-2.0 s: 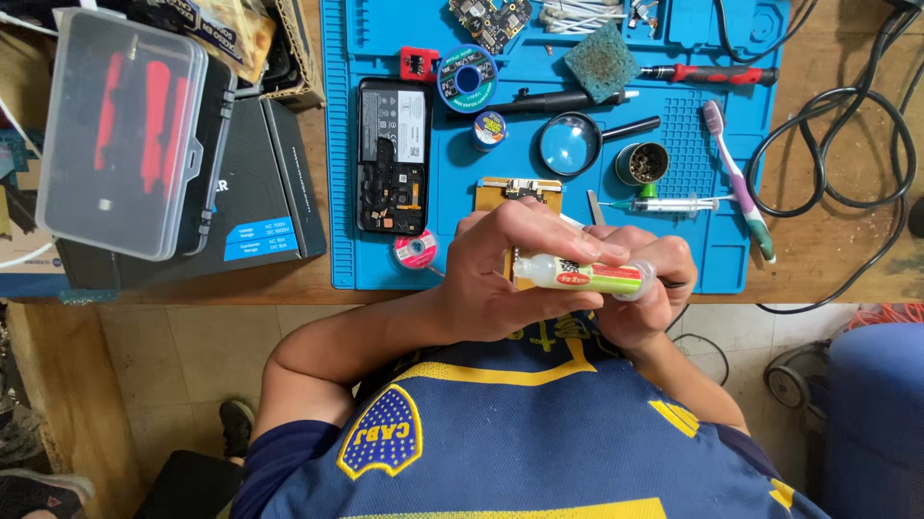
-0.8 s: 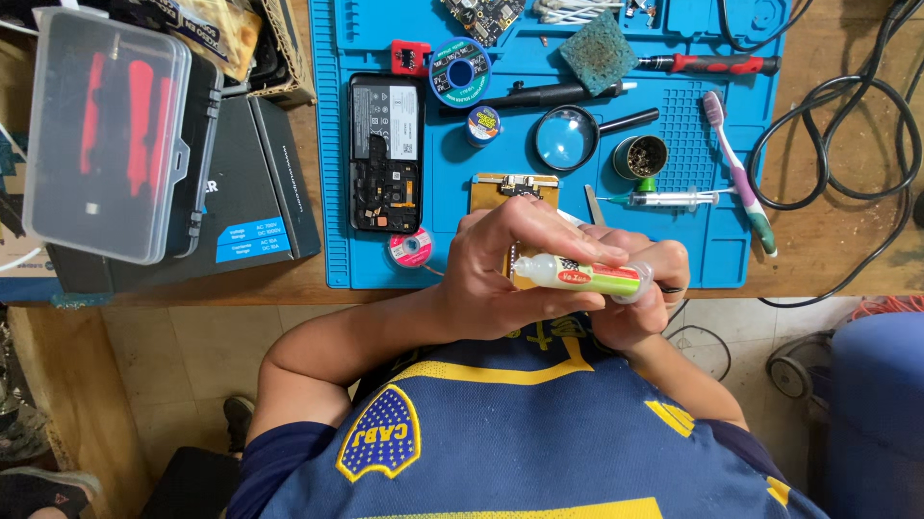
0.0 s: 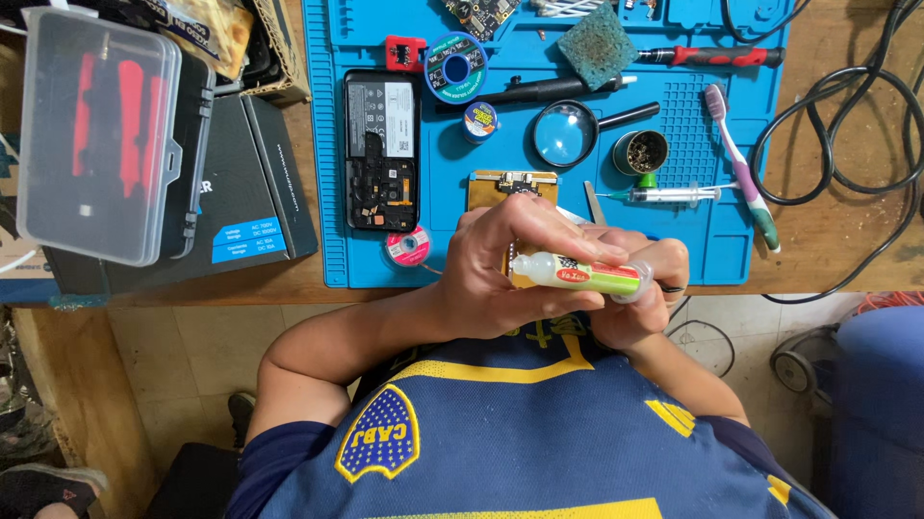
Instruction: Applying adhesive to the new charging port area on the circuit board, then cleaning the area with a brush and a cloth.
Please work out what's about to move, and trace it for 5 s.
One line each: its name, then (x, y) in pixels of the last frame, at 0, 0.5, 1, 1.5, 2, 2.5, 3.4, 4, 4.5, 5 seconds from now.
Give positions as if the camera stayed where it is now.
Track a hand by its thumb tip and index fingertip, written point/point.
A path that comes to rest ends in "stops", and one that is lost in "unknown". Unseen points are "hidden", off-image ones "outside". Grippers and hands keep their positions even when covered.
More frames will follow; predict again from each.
flux syringe with green and red label: (582, 274) (580, 272) (586, 268) (593, 261) (593, 195) (581, 195) (584, 198) (595, 208) (604, 207) (584, 205)
black curved tweezers: hidden hidden (690, 265) (668, 229) (650, 198) (638, 205) (642, 202) hidden hidden hidden
left hand: (592, 310)/(584, 253) (590, 307)/(584, 251) (600, 307)/(589, 262) (587, 290)/(597, 242) (472, 294)/(448, 258) (459, 277)/(464, 266) (471, 265)/(476, 261) (464, 265)/(477, 258) (466, 264)/(477, 260) (444, 270)/(472, 257)
right hand: (634, 286)/(616, 292) (629, 284)/(610, 289) (716, 236)/(740, 228) (639, 270)/(638, 239) (619, 198)/(628, 190) (600, 205)/(615, 195) (603, 205)/(621, 197) (606, 218)/(629, 200) (613, 229)/(639, 208) (601, 222)/(612, 200)

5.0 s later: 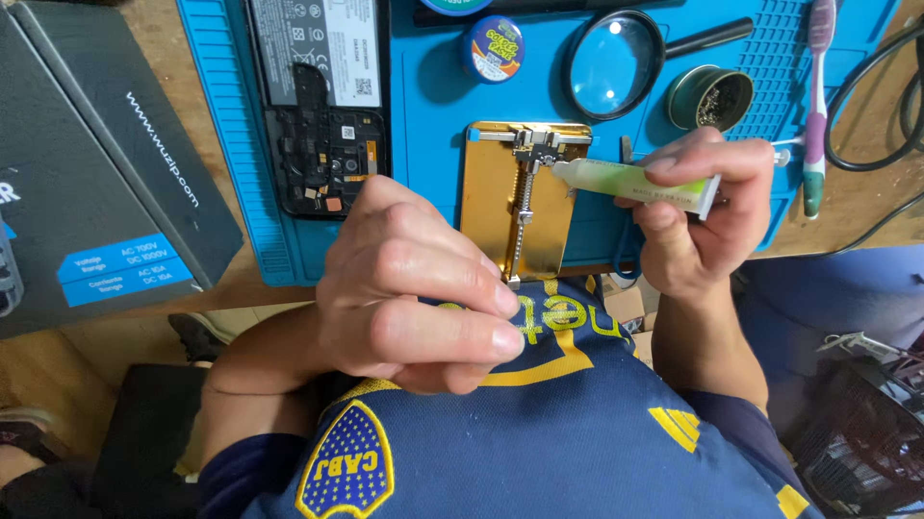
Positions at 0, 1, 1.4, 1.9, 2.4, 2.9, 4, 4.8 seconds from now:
flux syringe with green and red label: (635, 183) (636, 173) (629, 175) (626, 180) (634, 185) (655, 185) (562, 314) (580, 300)
left hand: (476, 385)/(512, 343) (466, 377)/(514, 334) (470, 368)/(516, 333) (474, 357)/(516, 327) (474, 354)/(519, 321) (474, 362)/(521, 322) (591, 330)/(570, 288) (600, 317)/(602, 283)
right hand: (663, 220)/(673, 176) (661, 202)/(680, 166) (653, 208)/(670, 173) (648, 212)/(668, 180) (658, 215)/(680, 184) (683, 207)/(702, 175) (706, 327)/(689, 310) (770, 303)/(691, 266)

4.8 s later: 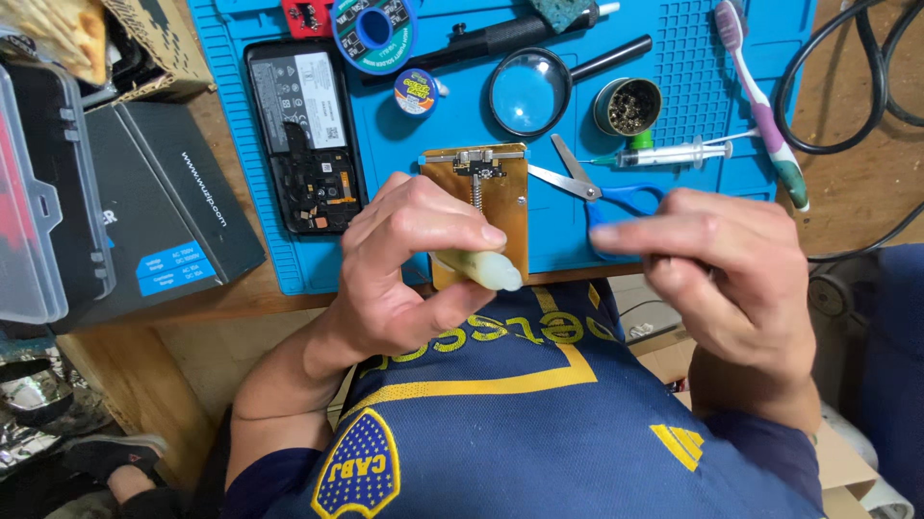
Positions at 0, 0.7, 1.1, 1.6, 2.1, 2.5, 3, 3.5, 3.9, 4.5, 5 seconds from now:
left hand: (499, 281)/(490, 250) (493, 294)/(492, 251) (494, 293)/(493, 250) (495, 281)/(477, 250) (495, 278)/(454, 274) (492, 262)/(456, 288) (501, 265)/(457, 291) (485, 251)/(468, 311) (484, 246)/(468, 308) (486, 237)/(457, 289) (484, 238)/(460, 285)
right hand: (657, 262)/(599, 242) (623, 257)/(602, 267) (615, 266)/(601, 258) (611, 266)/(597, 252) (618, 273)/(602, 260) (606, 282)/(589, 262) (601, 286)/(584, 264) (597, 278)/(582, 269) (593, 281)/(581, 271) (596, 275)/(587, 265) (590, 278)/(578, 261)

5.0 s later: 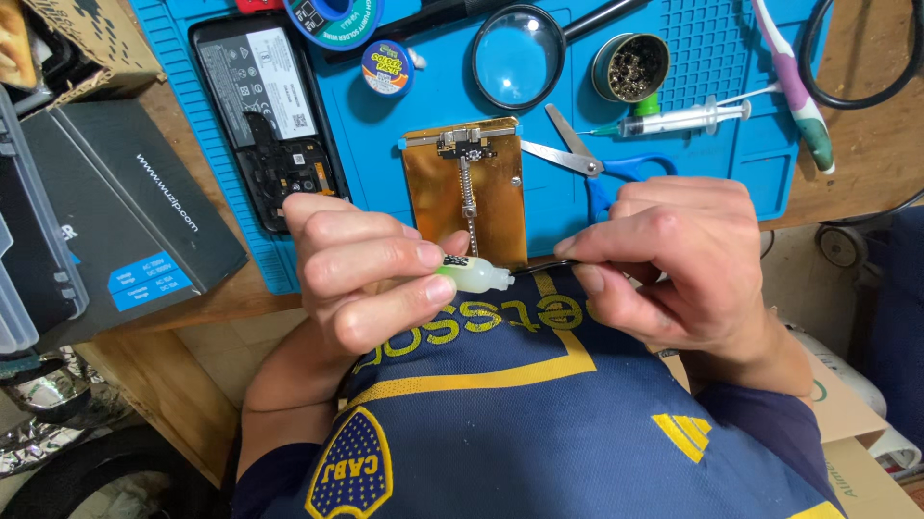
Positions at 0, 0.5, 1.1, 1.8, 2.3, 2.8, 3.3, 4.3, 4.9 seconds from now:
flux syringe with green and red label: (456, 272) (461, 281) (455, 290) (450, 282) (454, 286) (460, 276) (421, 279) (377, 249) (382, 252)
black curved tweezers: (603, 262) (602, 272) (567, 271) (587, 274) (586, 272) (596, 266) (611, 226) (556, 174) (543, 179)
left hand: (467, 231)/(438, 293) (479, 274)/(441, 292) (478, 290)/(428, 306) (465, 321)/(427, 285) (460, 328)/(428, 289) (465, 271)/(439, 280) (437, 319)/(392, 280) (393, 285)/(349, 233) (397, 284)/(352, 236)
right hand: (583, 276)/(570, 254) (582, 286)/(568, 255) (549, 289)/(540, 267) (576, 282)/(570, 261) (572, 285)/(567, 261) (573, 272)/(560, 263) (579, 237)/(561, 223) (533, 176)/(534, 163) (527, 167)/(531, 169)

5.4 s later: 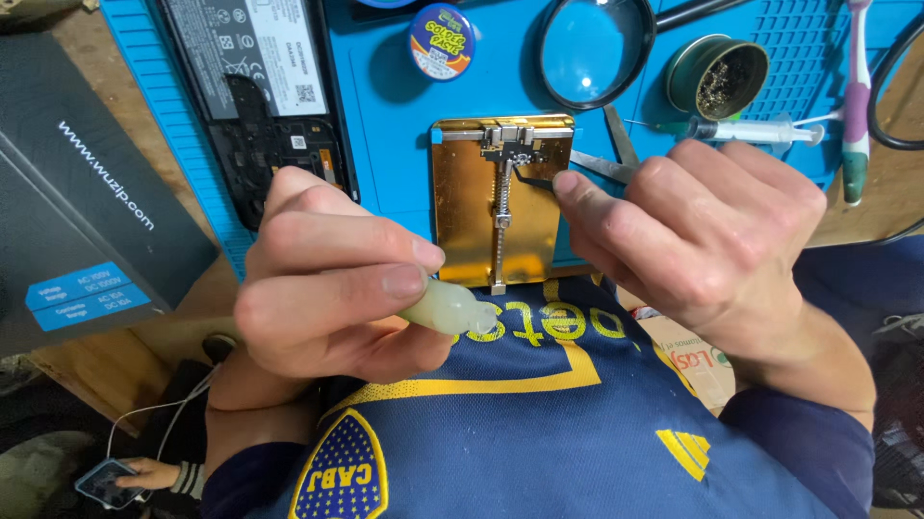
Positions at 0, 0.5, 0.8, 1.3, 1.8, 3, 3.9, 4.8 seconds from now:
black curved tweezers: (592, 199) (601, 199) (598, 191) (604, 188) (601, 188) (598, 187) (598, 186) (607, 182)
right hand: (565, 175)/(614, 217) (581, 185)/(596, 197) (577, 172)/(596, 189) (580, 183)/(587, 172) (582, 187)/(588, 175) (570, 184)/(576, 172) (569, 181)/(574, 176) (585, 178)/(590, 173)

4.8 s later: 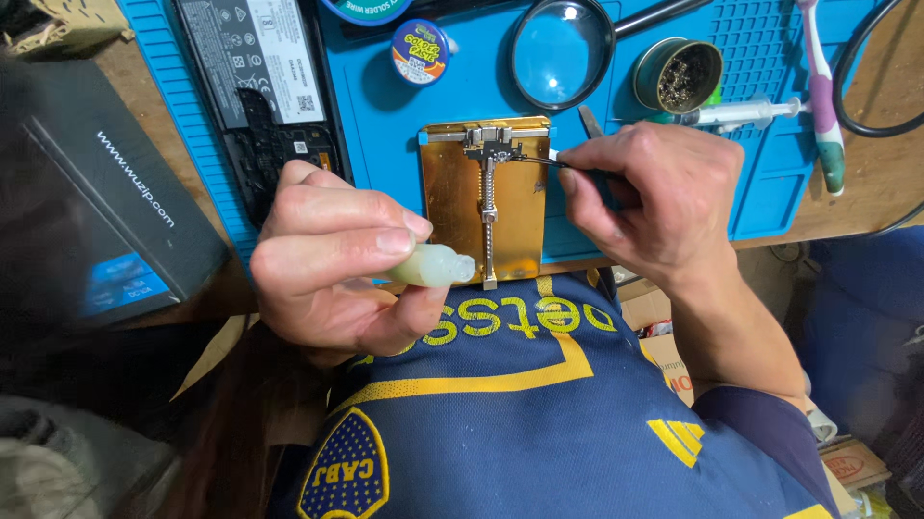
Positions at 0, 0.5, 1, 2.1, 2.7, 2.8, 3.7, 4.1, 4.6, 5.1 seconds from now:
flux syringe with green and red label: (420, 265) (419, 263) (421, 262) (419, 259) (415, 255) (417, 255) (494, 316) (618, 281) outside outside
black curved tweezers: (589, 173) (589, 170) (590, 171) (583, 178) (582, 183) (586, 179) (696, 235) (722, 256) outside outside
left hand: (439, 304)/(387, 254) (437, 306)/(384, 249) (442, 296)/(388, 251) (451, 274)/(392, 249) (460, 255)/(405, 244) (459, 255)/(404, 246) (512, 361)/(491, 283) (598, 341)/(585, 257) (619, 263)/(625, 222) (744, 75)/(729, 104)
right hand: (568, 169)/(574, 165) (567, 167)/(571, 161) (563, 169)/(565, 162) (551, 177)/(555, 168) (546, 179)/(552, 174) (554, 174)/(558, 167) (652, 248)/(663, 204) (664, 312)/(654, 242) outside outside

